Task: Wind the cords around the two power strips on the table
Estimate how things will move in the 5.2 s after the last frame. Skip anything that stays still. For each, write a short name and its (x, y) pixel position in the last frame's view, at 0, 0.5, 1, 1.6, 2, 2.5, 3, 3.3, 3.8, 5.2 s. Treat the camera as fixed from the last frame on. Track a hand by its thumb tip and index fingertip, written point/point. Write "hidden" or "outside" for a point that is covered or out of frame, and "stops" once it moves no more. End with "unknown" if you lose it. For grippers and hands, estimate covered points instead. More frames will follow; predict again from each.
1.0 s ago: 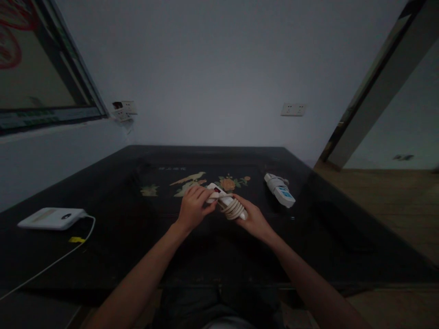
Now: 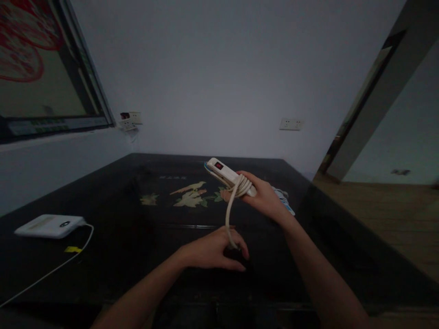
cream power strip with red switch: (232, 178) (248, 215) (217, 158) (256, 200) (232, 165) (257, 159) (227, 176) (246, 138) (252, 209) (288, 222)
left hand: (245, 269)/(249, 261) (204, 191)/(201, 190) (232, 195)/(229, 195) (170, 150)/(171, 158) unknown
right hand: (241, 196)/(235, 175) (265, 225)/(246, 202) (244, 193)/(225, 155) (273, 212)/(256, 199) (261, 195)/(238, 168) (265, 175)/(263, 167) (253, 199)/(238, 178) (251, 158)/(252, 143) (273, 220)/(253, 192) (304, 230)/(280, 205)

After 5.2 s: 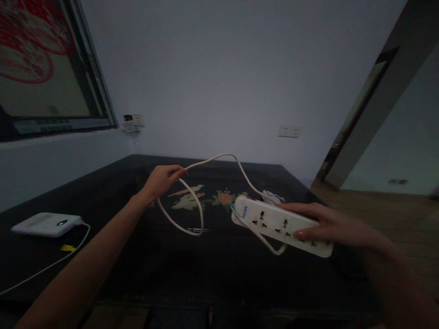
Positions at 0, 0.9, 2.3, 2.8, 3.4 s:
cream power strip with red switch: (281, 226) (283, 213) (250, 213) (255, 206) (257, 202)
left hand: (185, 171)/(186, 176) (189, 175)/(186, 184) (197, 201)/(202, 204) (202, 213)/(209, 211) (189, 231)/(193, 232)
right hand: (295, 234)/(274, 209) (292, 217)/(284, 202) (255, 214)/(251, 203) (262, 207)/(260, 196) (263, 203)/(265, 195)

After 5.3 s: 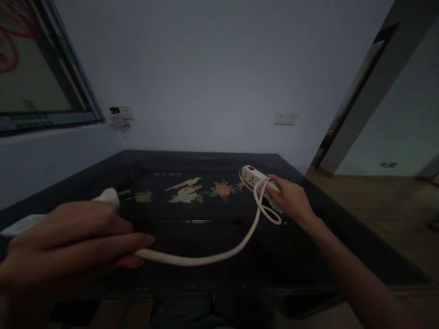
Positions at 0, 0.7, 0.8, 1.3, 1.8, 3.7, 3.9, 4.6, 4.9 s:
cream power strip with red switch: (262, 186) (226, 202) (233, 191) (226, 186) (222, 196) (214, 208) stops
right hand: (267, 187)/(267, 177) (249, 213)/(244, 192) (249, 203)/(247, 184) (233, 195)/(235, 183) (227, 199)/(228, 194) (219, 209)/(220, 207) (218, 211)/(220, 206) (216, 213)/(219, 202) (218, 210)/(219, 201)

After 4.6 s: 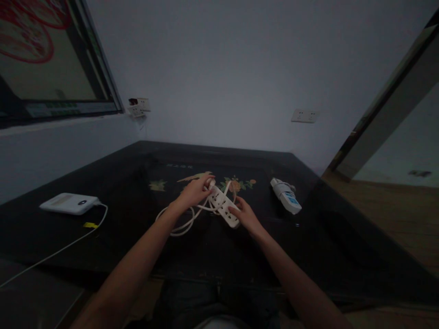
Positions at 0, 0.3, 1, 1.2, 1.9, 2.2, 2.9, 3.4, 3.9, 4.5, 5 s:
cream power strip with red switch: (224, 207) (224, 205) (220, 208) (222, 214) (202, 206) (194, 208) (195, 210) (192, 211) (194, 212) (198, 214) (199, 219)
left hand: (211, 191)/(215, 178) (195, 184)/(198, 179) (181, 227)/(178, 225) (181, 213)/(183, 217) (200, 204)/(184, 193) (195, 203)/(195, 201) (194, 199)/(197, 202) (194, 201)/(195, 201) (192, 202)/(197, 203) (199, 204)/(201, 203) (199, 206)/(202, 207)
right hand: (229, 208)/(231, 197) (231, 205)/(231, 196) (229, 207)/(225, 200) (229, 211)/(224, 206) (210, 214)/(213, 204) (201, 217)/(201, 202) (232, 209)/(231, 202) (230, 223)/(236, 219) (231, 214)/(240, 219) (230, 213)/(239, 219) (235, 213)/(236, 213)

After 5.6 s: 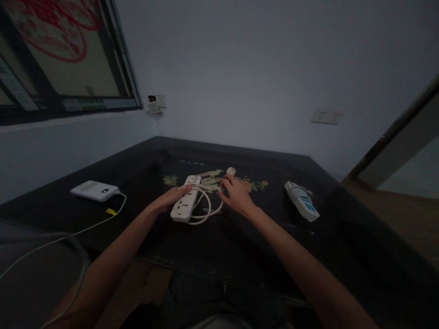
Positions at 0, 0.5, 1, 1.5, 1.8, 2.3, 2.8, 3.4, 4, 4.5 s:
cream power strip with red switch: (187, 198) (178, 183) stops
white power strip with blue sockets: (301, 200) (301, 200) (301, 200) (303, 199) (297, 200) (246, 185) (252, 188) (256, 195) (252, 199) (245, 184)
left hand: (193, 188)/(192, 195) (183, 176)/(175, 181) (182, 170)/(176, 162) (247, 207)/(253, 207) (247, 212)/(253, 213) (257, 218)/(253, 199) (252, 224)/(254, 203) (256, 211)/(251, 210) (245, 216)/(244, 207) (241, 200)/(238, 194)
right hand: (219, 193)/(220, 188) (196, 173)/(197, 168) (230, 175)/(231, 168) (296, 199)/(309, 197) (291, 201)/(302, 192) (253, 199)/(257, 183) (267, 193)/(276, 178) (269, 194)/(271, 190) (281, 188)/(280, 187) (271, 199)/(271, 196)

